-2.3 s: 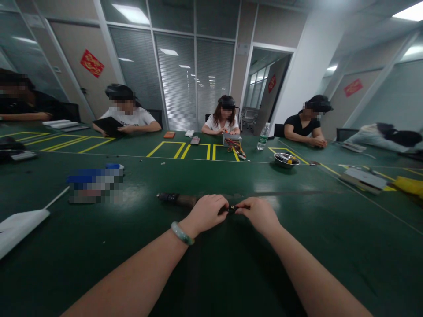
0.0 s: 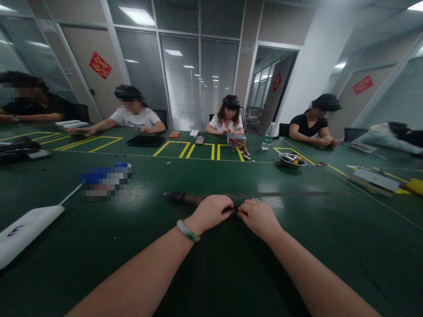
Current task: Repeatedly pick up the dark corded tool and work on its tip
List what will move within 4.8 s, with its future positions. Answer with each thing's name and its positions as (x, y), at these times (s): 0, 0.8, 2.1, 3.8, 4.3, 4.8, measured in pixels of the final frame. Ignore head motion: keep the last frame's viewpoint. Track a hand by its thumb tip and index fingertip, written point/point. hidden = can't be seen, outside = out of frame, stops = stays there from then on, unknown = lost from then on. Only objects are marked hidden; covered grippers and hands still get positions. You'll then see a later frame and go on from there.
dark corded electric screwdriver: (202, 202) (201, 202) (337, 199) stops

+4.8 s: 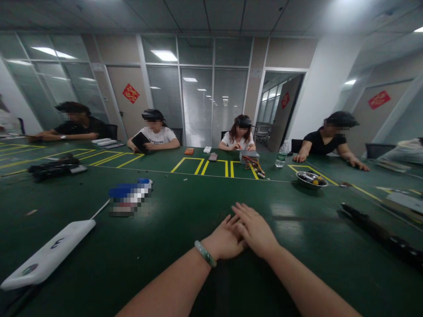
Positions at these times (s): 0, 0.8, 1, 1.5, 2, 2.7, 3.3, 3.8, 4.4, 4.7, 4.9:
dark corded electric screwdriver: (379, 231) (379, 231) (379, 231) (390, 237) (311, 228) (220, 218) (222, 222) stops
right hand: (241, 224)/(237, 208) (360, 229)/(399, 237) (365, 231)/(404, 240) (420, 263)/outside unknown

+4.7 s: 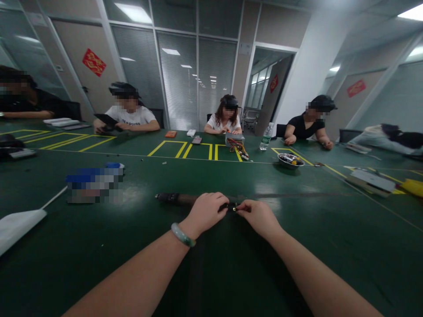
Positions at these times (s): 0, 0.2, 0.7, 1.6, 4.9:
dark corded electric screwdriver: (196, 202) (196, 201) (197, 201) (195, 201) (356, 204)
left hand: (227, 209)/(229, 206) (227, 208)/(230, 205) (228, 208)/(232, 203) (227, 208)/(229, 207) (229, 225)/(239, 210)
right hand: (240, 211)/(237, 211) (239, 207)/(236, 207) (238, 209)/(235, 210) (236, 208)/(234, 210) (200, 221)/(194, 209)

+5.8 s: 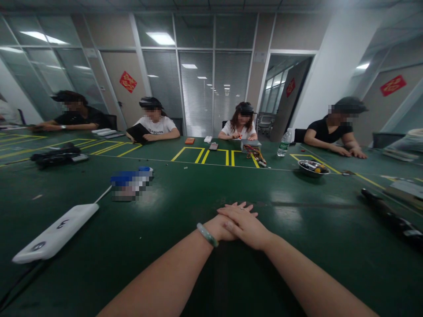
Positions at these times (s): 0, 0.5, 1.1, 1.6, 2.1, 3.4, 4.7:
dark corded electric screwdriver: (394, 218) (394, 218) (394, 218) (394, 218) (395, 217) (286, 209) (231, 204)
left hand: (246, 231)/(259, 217) (247, 232)/(259, 217) (247, 231)/(259, 217) (255, 231)/(259, 213) (255, 230)/(258, 207) (260, 233)/(264, 202) (250, 221)/(254, 215)
right hand: (226, 224)/(219, 212) (226, 225)/(219, 212) (226, 226)/(219, 212) (310, 192)/(325, 186) (391, 225)/outside (299, 227)/(300, 213) (275, 202)/(276, 205)

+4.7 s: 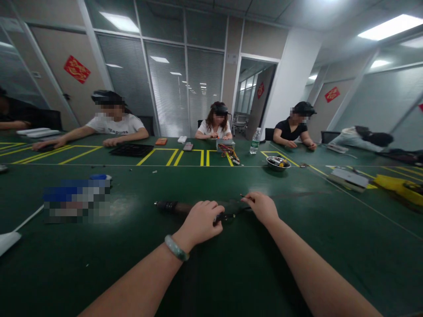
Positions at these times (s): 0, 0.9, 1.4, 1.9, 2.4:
right hand: (244, 199)/(245, 201) (238, 218)/(236, 218) (236, 220)/(234, 221) (234, 219)/(233, 222) (232, 217)/(227, 216)

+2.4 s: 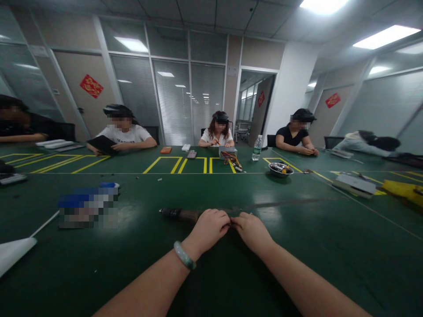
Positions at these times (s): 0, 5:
left hand: (227, 226)/(230, 225) (232, 240)/(232, 208)

